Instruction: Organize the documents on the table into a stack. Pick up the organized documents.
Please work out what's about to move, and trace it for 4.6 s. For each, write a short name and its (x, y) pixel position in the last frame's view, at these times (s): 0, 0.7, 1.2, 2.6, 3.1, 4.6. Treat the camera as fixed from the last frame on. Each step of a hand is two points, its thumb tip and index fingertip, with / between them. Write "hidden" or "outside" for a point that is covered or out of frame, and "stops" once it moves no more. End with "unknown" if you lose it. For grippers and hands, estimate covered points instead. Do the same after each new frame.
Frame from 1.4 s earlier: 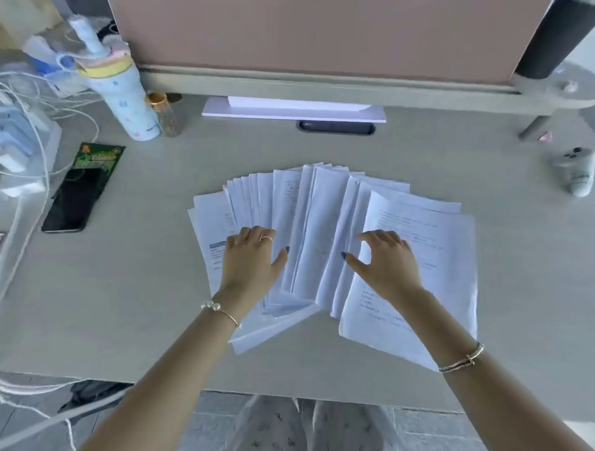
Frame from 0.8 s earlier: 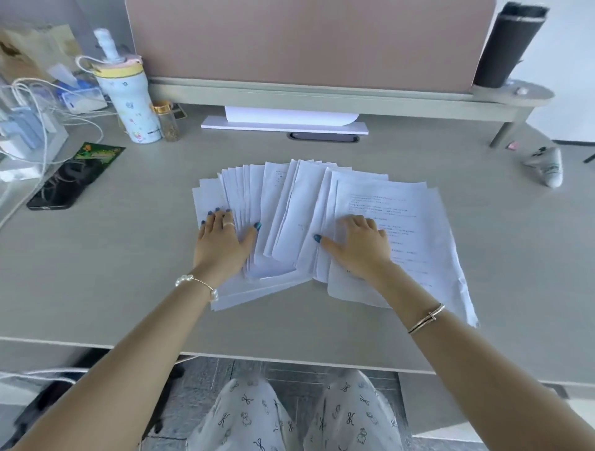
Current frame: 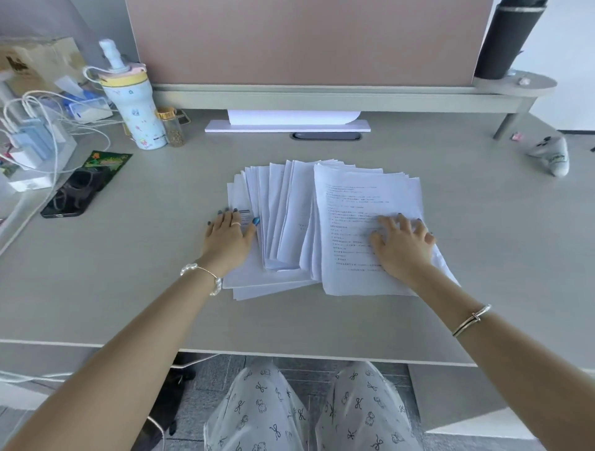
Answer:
stack of printed white documents: (330, 229) (328, 229) (327, 222) (351, 144) (351, 145) outside
left hand: (251, 223)/(233, 211) (300, 220)/(273, 243) (291, 214)/(268, 197) (312, 202)/(291, 182) (310, 215)/(298, 202) (485, 261)/(485, 255)
right hand: (377, 233)/(382, 219) (354, 220)/(374, 201) (352, 231)/(381, 191) (364, 210)/(371, 203) (376, 219)/(381, 214) outside

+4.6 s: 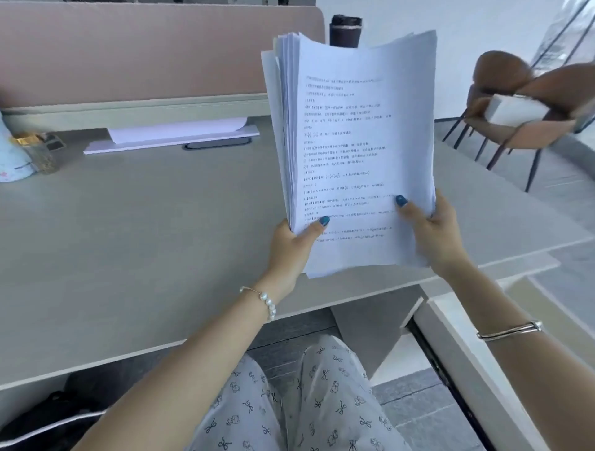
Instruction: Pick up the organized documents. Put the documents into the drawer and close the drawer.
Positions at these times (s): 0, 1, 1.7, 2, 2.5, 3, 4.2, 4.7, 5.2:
stack of printed white documents: (358, 156) outside outside outside outside outside hidden hidden hidden
light grey drawer: (511, 363) (511, 363) (511, 363) (511, 363) outside outside (498, 296) (492, 295) (502, 298)
left hand: (328, 218)/(325, 213) (518, 249)/(513, 233) (518, 249)/(507, 233) (519, 249)/(507, 235) (518, 249)/(507, 235) (518, 250)/(508, 237) (521, 250)/(511, 236) (519, 249)/(509, 235) (521, 252)/(509, 241)
right hand: (402, 199)/(405, 187) outside (587, 401)/outside outside outside (571, 344)/outside (471, 298)/(526, 282) (468, 294)/(521, 279) (520, 302)/(540, 290)

